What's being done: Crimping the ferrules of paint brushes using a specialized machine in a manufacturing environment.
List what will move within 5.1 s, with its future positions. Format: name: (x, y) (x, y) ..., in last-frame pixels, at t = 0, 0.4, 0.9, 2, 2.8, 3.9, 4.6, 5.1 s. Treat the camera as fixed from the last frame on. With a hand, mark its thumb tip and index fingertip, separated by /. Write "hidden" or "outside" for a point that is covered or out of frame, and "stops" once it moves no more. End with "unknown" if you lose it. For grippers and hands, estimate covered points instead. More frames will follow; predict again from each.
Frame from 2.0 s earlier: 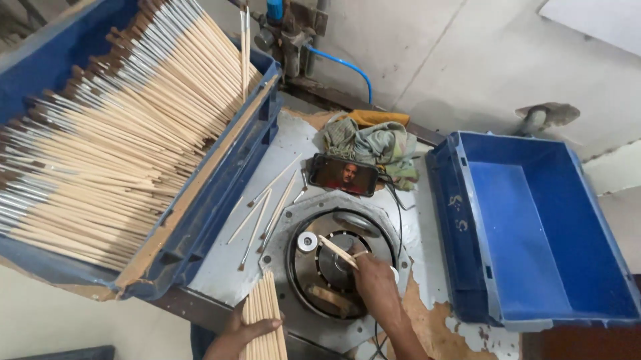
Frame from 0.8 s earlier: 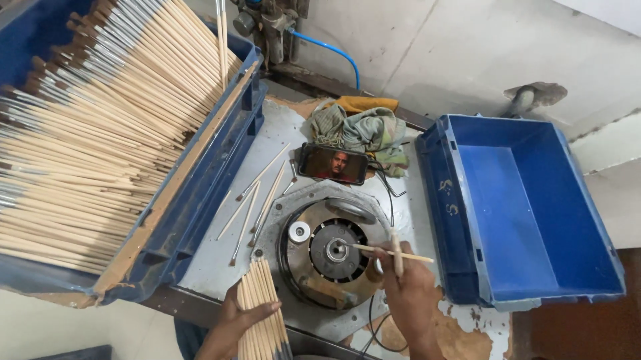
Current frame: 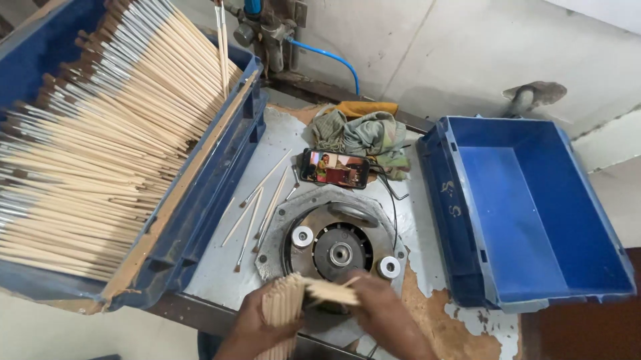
large bundle of wooden paint brushes: (279, 318) (260, 325) (271, 319) (267, 326) (268, 329) (274, 328) (260, 334) (277, 316)
small bunch of wooden paint brushes: (339, 294) (343, 252) (388, 262) (341, 251) (341, 261) (346, 254) (341, 259) (379, 264)
left hand: (301, 325)/(295, 286) (274, 320)/(265, 298) (295, 313)/(277, 285) (281, 325)/(267, 295) (278, 314)/(268, 305) (290, 312)/(267, 293) (277, 326)/(267, 301) (299, 309)/(280, 286)
right hand: (349, 305)/(342, 288) (356, 260)/(354, 251) (362, 277)/(355, 267) (356, 263)/(353, 248) (356, 266)/(352, 247) (349, 269)/(344, 256) (354, 263)/(350, 251) (361, 275)/(361, 263)

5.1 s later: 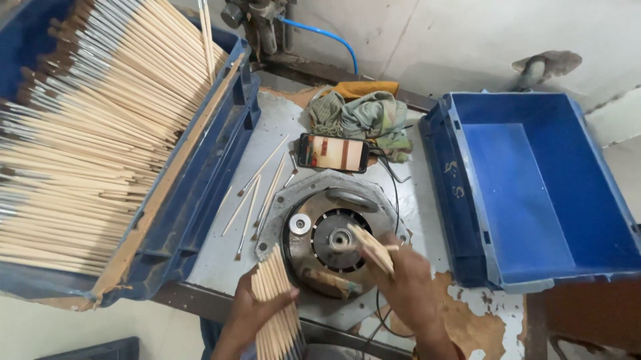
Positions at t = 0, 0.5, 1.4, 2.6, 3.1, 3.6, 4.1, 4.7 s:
small bunch of wooden paint brushes: (376, 252) (339, 242) (325, 274) (340, 249) (321, 288) (342, 244) (328, 295) (344, 237)
left hand: (298, 299)/(279, 276) (284, 307)/(272, 285) (294, 309)/(280, 278) (293, 309)/(278, 283) (293, 311)/(286, 282) (282, 312)/(276, 287) (303, 314)/(304, 278) (287, 302)/(280, 282)
right hand: (358, 264)/(358, 251) (342, 259)/(341, 241) (328, 284)/(324, 265) (359, 253)/(353, 235) (331, 287)/(327, 262) (358, 254)/(351, 231) (335, 302)/(324, 288) (350, 254)/(349, 235)

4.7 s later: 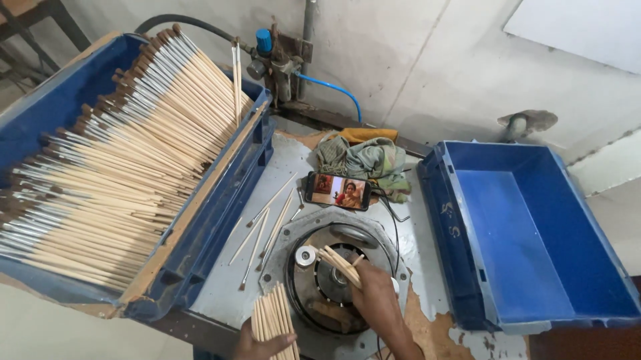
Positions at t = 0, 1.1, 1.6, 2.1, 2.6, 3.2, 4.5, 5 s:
large bundle of wooden paint brushes: (274, 330) (295, 328) (269, 344) (280, 327) (272, 345) (282, 357) outside outside
small bunch of wooden paint brushes: (346, 268) (326, 326) (344, 282) (359, 267) (367, 275) (373, 273) (388, 317) (518, 284)
left hand: (288, 336)/(281, 316) (308, 340)/(296, 299) (281, 341)/(278, 324) (297, 329)/(289, 302) (286, 337)/(279, 323) (297, 341)/(292, 329) (283, 347)/(277, 333) (281, 356)/(274, 339)
right hand: (351, 285)/(350, 267) (340, 336)/(328, 318) (357, 291)/(351, 270) (358, 292)/(359, 272) (360, 289)/(365, 271) (372, 281)/(378, 270) (384, 345)/(382, 331) (500, 273)/(505, 264)

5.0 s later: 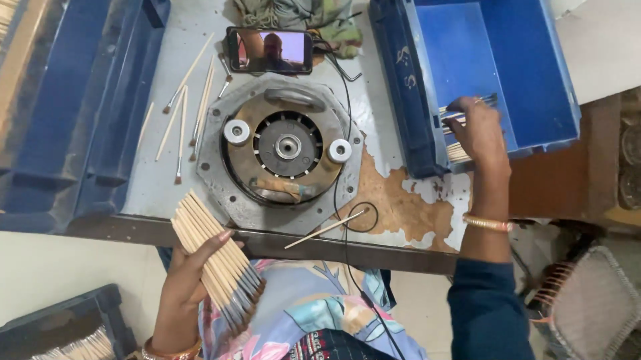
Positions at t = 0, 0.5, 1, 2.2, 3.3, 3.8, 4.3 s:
large bundle of wooden paint brushes: (218, 260) (230, 259) (211, 253) (214, 227) (207, 211) (224, 195) (212, 202)
small bunch of wooden paint brushes: hidden hidden hidden (317, 132) (277, 142) (332, 135) (284, 130)
single wooden paint brush: (325, 229) (307, 239) (295, 192) hidden hidden hidden hidden
left hand: (222, 236)/(215, 223) (236, 236)/(233, 224) (236, 235)/(224, 212) (230, 210)/(225, 197) (239, 203)/(229, 187) (243, 206)/(233, 177) (238, 202)/(230, 180)
right hand: (447, 121)/(453, 111) (319, 240)/(317, 235) (309, 175)/(311, 175) (318, 155)/(310, 145) (296, 152)/(291, 136) (304, 155)/(297, 150) (285, 150)/(283, 142)

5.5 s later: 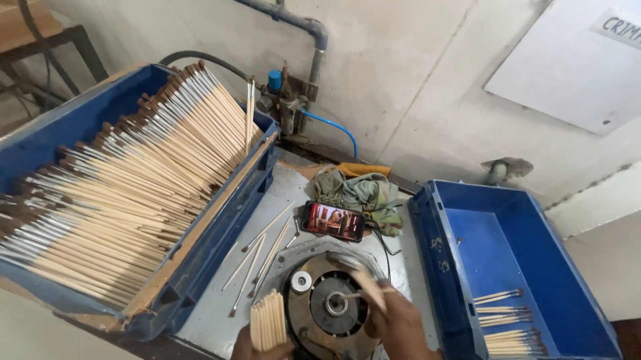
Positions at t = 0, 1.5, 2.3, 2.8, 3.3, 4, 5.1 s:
large bundle of wooden paint brushes: (268, 328) (289, 357) (285, 358) outside outside outside outside
small bunch of wooden paint brushes: (372, 291) (311, 349) (305, 348) (345, 295) (402, 288) (316, 354) (340, 295)
left hand: (288, 345)/(284, 315) outside/(298, 342) outside/(292, 342) outside/(280, 347) (302, 359)/(291, 329) outside/(303, 343) outside/(282, 343)
right hand: (365, 312)/(361, 293) (332, 352)/(327, 341) (328, 351)/(328, 336) (358, 304)/(354, 287) (350, 322)/(348, 304) (336, 358)/(330, 339) (358, 307)/(356, 289)

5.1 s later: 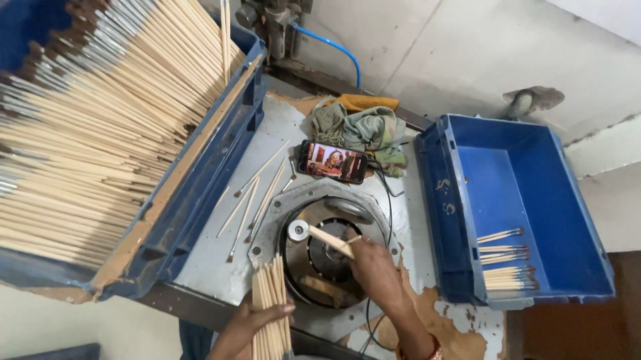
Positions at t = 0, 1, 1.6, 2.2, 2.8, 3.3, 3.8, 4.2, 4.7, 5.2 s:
large bundle of wooden paint brushes: (271, 314) (261, 314) (274, 306) (276, 311) (257, 315) (285, 300) (260, 309) (261, 318) (266, 318) (274, 333)
small bunch of wooden paint brushes: (335, 243) (333, 242) (355, 245) (310, 295) (332, 250) (358, 279) (339, 256) (342, 244) (332, 254) (359, 257)
left hand: (286, 305)/(277, 287) (272, 304)/(262, 298) (297, 308)/(291, 288) (296, 320)/(292, 285) (266, 308)/(258, 295) (298, 317)/(287, 280) (276, 304)/(272, 295) (277, 313)/(266, 299) (284, 301)/(271, 291) (292, 319)/(288, 300)
right hand: (355, 255)/(353, 237) (348, 255)/(348, 241) (353, 270)/(353, 258) (317, 293)/(322, 281) (346, 260)/(345, 245) (340, 290)/(335, 275) (361, 269)/(360, 258) (348, 261)/(344, 243) (354, 264)/(347, 240) (341, 271)/(343, 265)

